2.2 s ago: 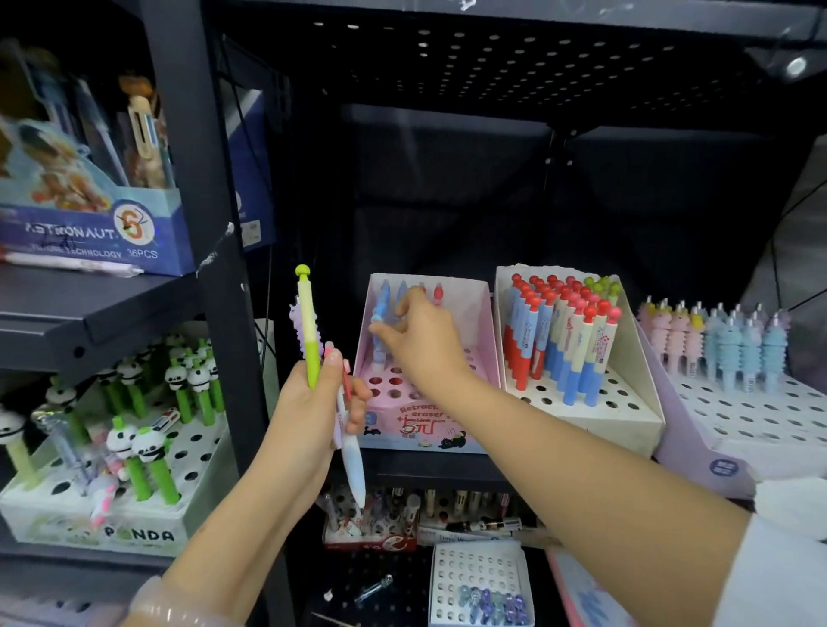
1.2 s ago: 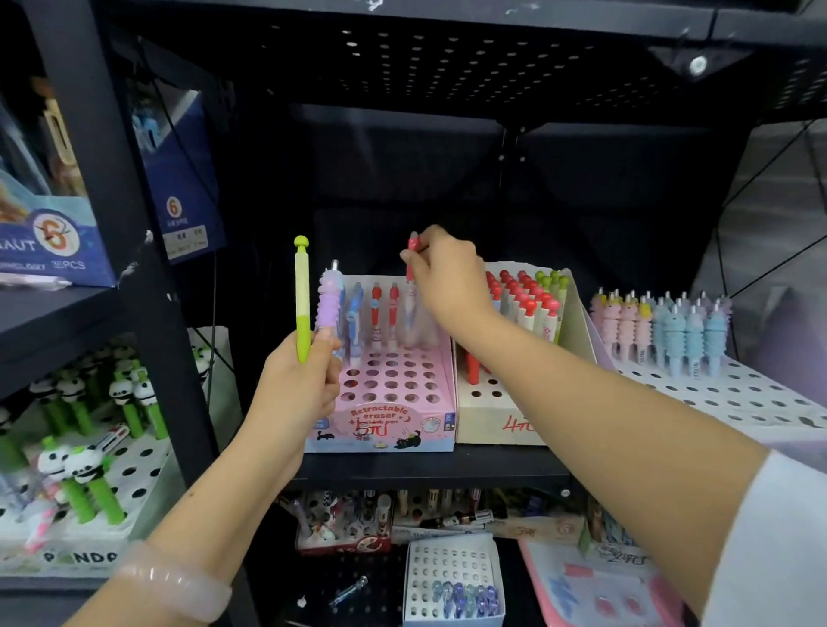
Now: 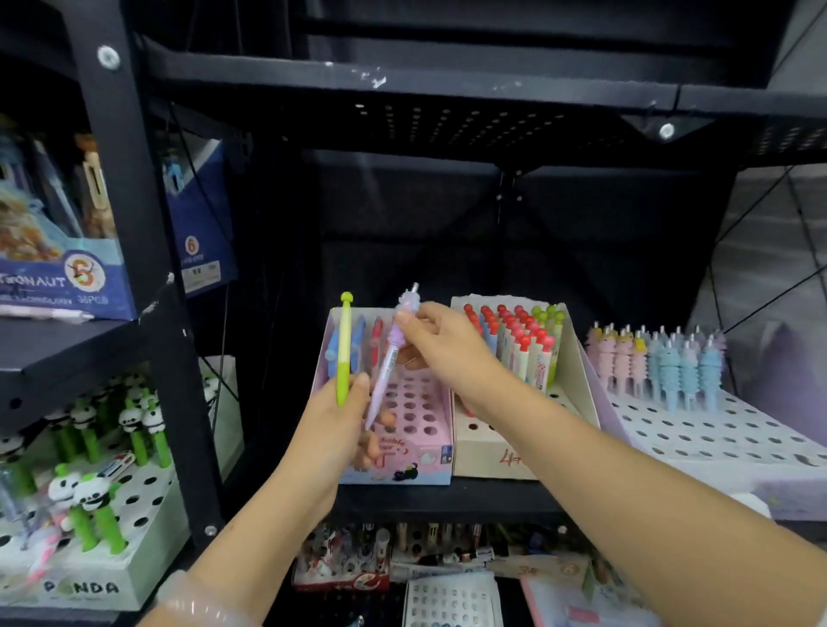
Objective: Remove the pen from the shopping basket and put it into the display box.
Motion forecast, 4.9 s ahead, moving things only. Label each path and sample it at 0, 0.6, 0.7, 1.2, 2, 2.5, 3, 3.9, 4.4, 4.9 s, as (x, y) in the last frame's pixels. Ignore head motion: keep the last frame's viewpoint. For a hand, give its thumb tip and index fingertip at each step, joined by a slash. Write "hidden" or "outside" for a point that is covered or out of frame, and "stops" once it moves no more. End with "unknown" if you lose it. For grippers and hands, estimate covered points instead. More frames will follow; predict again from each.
green ball-top pen: (344, 349) (574, 318) (617, 330) (699, 343) (694, 347) (681, 319) (563, 333) (603, 383) hidden hidden
purple unicorn pen: (392, 356) (665, 315) (695, 323) (784, 329) (727, 367) stops
left hand: (362, 368)/(382, 373) (563, 358)/(582, 370) (604, 365)/(621, 375) (675, 376)/(696, 380) (684, 383)/(700, 381) (646, 372)/(659, 346) (496, 376)/(517, 362) (709, 534)/(749, 536) outside outside
right hand: (396, 310)/(389, 327) (683, 273)/(675, 291) (710, 285)/(707, 301) (798, 306)/(784, 306) (753, 345)/(750, 345) (679, 284)/(676, 302) (562, 315)/(567, 329) (724, 428)/(703, 428) outside outside

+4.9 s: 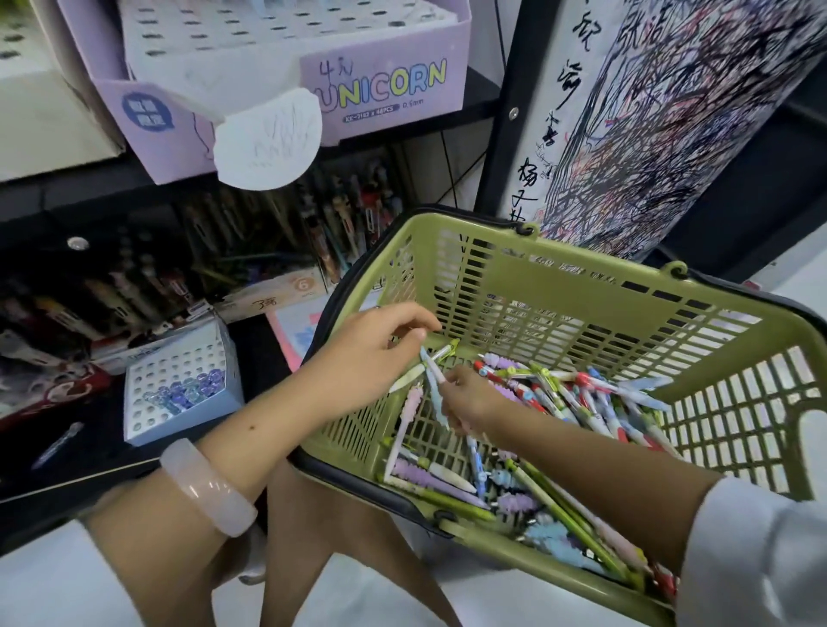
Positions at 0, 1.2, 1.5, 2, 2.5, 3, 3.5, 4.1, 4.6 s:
pink unicorn pen: (402, 429) (395, 441) (427, 405) (437, 254) outside hidden hidden outside outside
purple unicorn pen: (434, 483) (409, 462) (435, 435) (430, 323) (106, 204) hidden outside outside outside
green ball-top pen: (439, 499) (425, 454) (421, 443) (381, 341) outside hidden outside hidden hidden
white pen with green clip: hidden hidden hidden hidden (21, 103) outside outside outside outside
left hand: (425, 325)/(450, 326) (412, 319)/(441, 325) (401, 315)/(432, 321) (447, 271)/(362, 214) (112, 65)/(201, 90) outside outside outside outside
right hand: (438, 387)/(441, 386) (416, 463)/(416, 433) (431, 448)/(434, 410) (373, 294)/(355, 281) outside/(55, 89) outside unknown

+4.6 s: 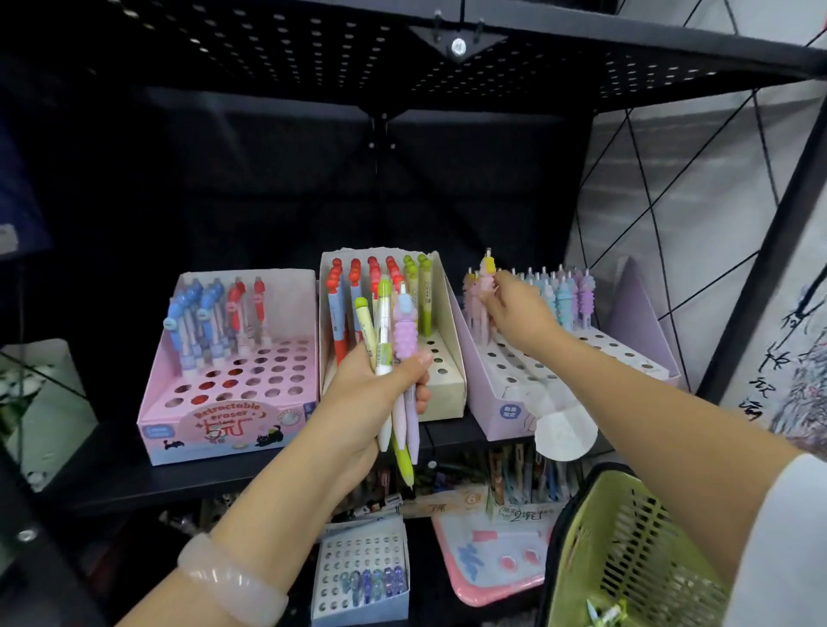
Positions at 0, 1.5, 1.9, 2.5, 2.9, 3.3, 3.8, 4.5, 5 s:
purple unicorn pen: (408, 372) (598, 287) (585, 302) (593, 304) stops
pink unicorn pen: hidden (507, 305) (528, 306) (583, 258) (615, 280) (600, 296) (599, 245) (501, 307) hidden
green ball-top pen: (384, 392) (496, 330) (511, 334) (503, 340) (486, 333) (486, 329) (477, 329) (489, 347) (488, 334)
white pen with green clip: (384, 359) (477, 301) (494, 309) (491, 311) (471, 312) (469, 311) (456, 315) (467, 330) (467, 323)
left hand: (426, 352)/(424, 348) (510, 293)/(522, 296) (528, 295)/(538, 294) (520, 294)/(531, 299) (497, 302)/(504, 306) (493, 304)/(493, 302) (482, 310)/(489, 316) (491, 322)/(501, 331) (492, 305)/(508, 315)
right hand: (482, 289)/(486, 296) (601, 265)/(603, 263) (583, 293)/(585, 284) (597, 220)/(589, 234) (618, 258)/(618, 260) (597, 281)/(597, 287) (603, 224)/(594, 229) (498, 295)/(501, 300) (481, 285)/(486, 315)

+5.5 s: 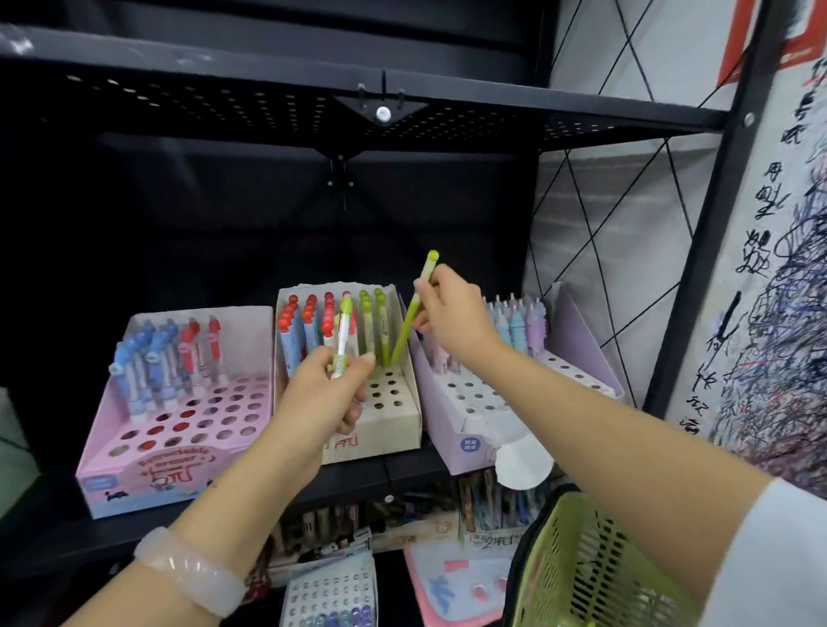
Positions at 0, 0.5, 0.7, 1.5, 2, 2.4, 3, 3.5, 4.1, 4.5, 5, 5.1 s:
green ball-top pen: (413, 308) (386, 337) (387, 337) (387, 337) (387, 337) (387, 337) (387, 337) hidden hidden hidden hidden hidden
white pen with green clip: (341, 346) (319, 364) (311, 364) (229, 321) (226, 331) (237, 345) stops
purple unicorn pen: hidden hidden hidden hidden hidden hidden outside outside outside outside (643, 542) (635, 534)
left hand: (365, 350)/(363, 366) (316, 361)/(328, 357) (312, 355)/(318, 348) (144, 380)/(156, 360) (133, 373)/(147, 350) (136, 385)/(145, 362) (428, 484)/(441, 467) (618, 622)/(622, 603) outside outside (662, 617)/(647, 571) (661, 617)/(635, 558)
right hand: (419, 276)/(420, 296) (383, 326)/(398, 342) (391, 288)/(398, 300) (241, 276)/(244, 270) (231, 293)/(241, 284) (244, 335)/(253, 317) (441, 434)/(423, 429) outside outside outside (615, 536)/(611, 545) (609, 529)/(606, 541)

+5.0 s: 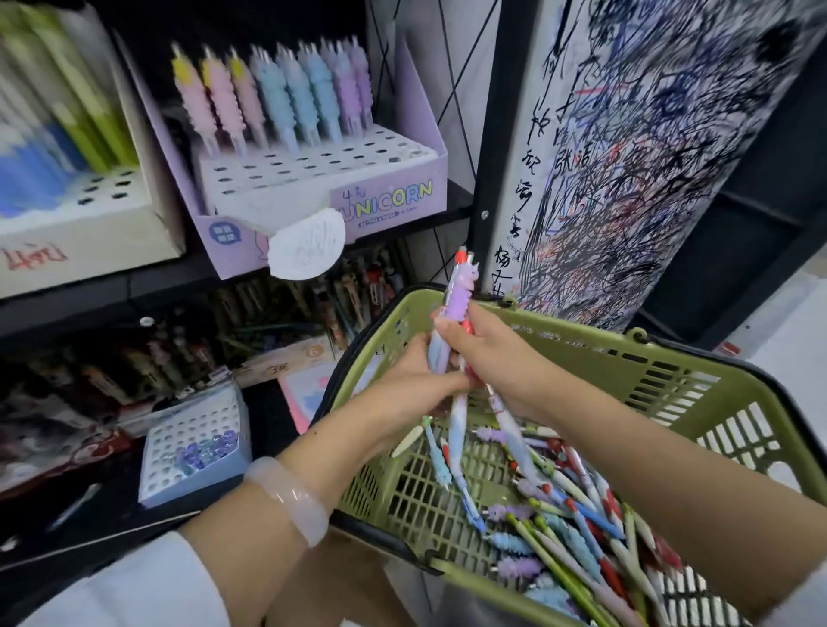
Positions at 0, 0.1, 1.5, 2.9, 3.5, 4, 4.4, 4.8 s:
red and white pen: hidden hidden (26, 206) outside outside outside hidden hidden
red and white pen: (459, 401) (446, 407) outside outside outside outside outside outside
purple unicorn pen: (454, 314) (443, 306) outside hidden outside outside outside outside
left hand: (468, 376)/(464, 342) (464, 376)/(452, 333) outside outside outside outside outside outside
right hand: (430, 315)/(425, 324) (420, 308)/(416, 321) outside outside outside outside outside outside

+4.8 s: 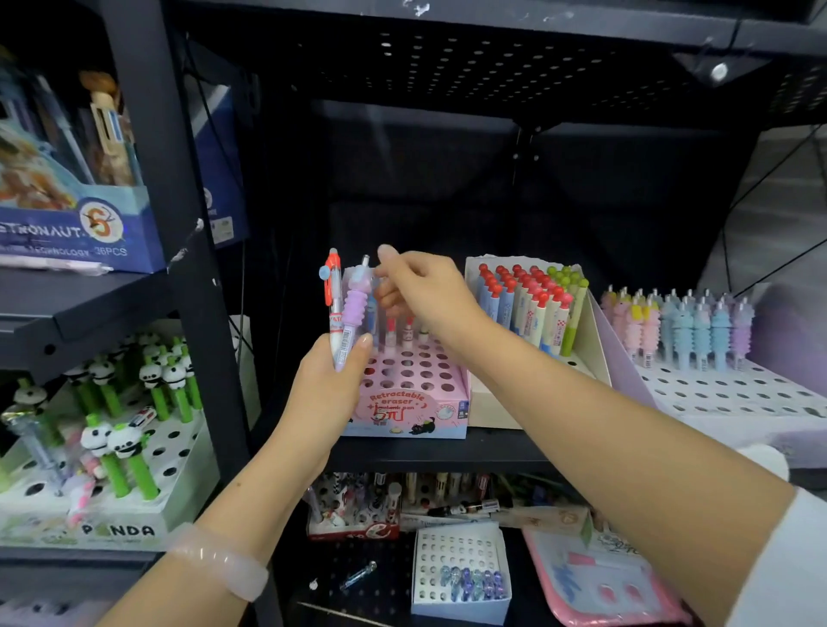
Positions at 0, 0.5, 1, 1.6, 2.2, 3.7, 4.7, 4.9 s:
purple unicorn pen: (353, 314) (530, 299) (795, 299) (782, 323) hidden (813, 351) hidden hidden
red and white pen with blue charm: (336, 308) (468, 298) (662, 317) (717, 309) (705, 311) (416, 309) hidden hidden
left hand: (363, 330)/(371, 343) (492, 320)/(492, 348) (655, 341)/(662, 352) (698, 329)/(712, 345) (696, 329)/(711, 340) (424, 347)/(436, 330) outside outside
right hand: (379, 249)/(374, 278) (502, 272)/(491, 288) (783, 268)/(782, 272) (761, 306)/(763, 311) (712, 278)/(693, 279) (443, 304)/(436, 300) outside outside

